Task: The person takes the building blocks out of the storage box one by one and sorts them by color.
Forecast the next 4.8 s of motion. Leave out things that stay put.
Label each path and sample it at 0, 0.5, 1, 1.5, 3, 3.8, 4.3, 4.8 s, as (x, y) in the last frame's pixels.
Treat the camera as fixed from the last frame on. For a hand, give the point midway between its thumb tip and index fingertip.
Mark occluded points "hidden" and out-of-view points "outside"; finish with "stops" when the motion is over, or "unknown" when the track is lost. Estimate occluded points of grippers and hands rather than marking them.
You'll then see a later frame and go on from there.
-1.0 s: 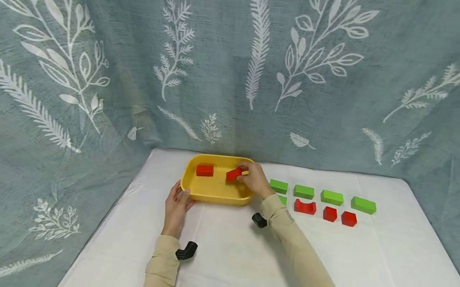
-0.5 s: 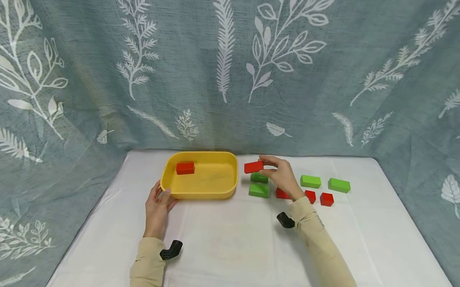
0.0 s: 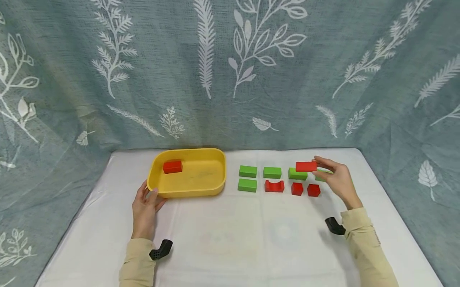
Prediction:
red rectangular block: (306, 167) (336, 188) (336, 194) stops
green rectangular block: (247, 185) (247, 185) (247, 185) (247, 185) (334, 169) (352, 180) (348, 183) (348, 183)
right hand: (301, 163) (331, 184) (329, 191) (286, 176) (323, 166) (341, 174) (261, 155) (184, 165)

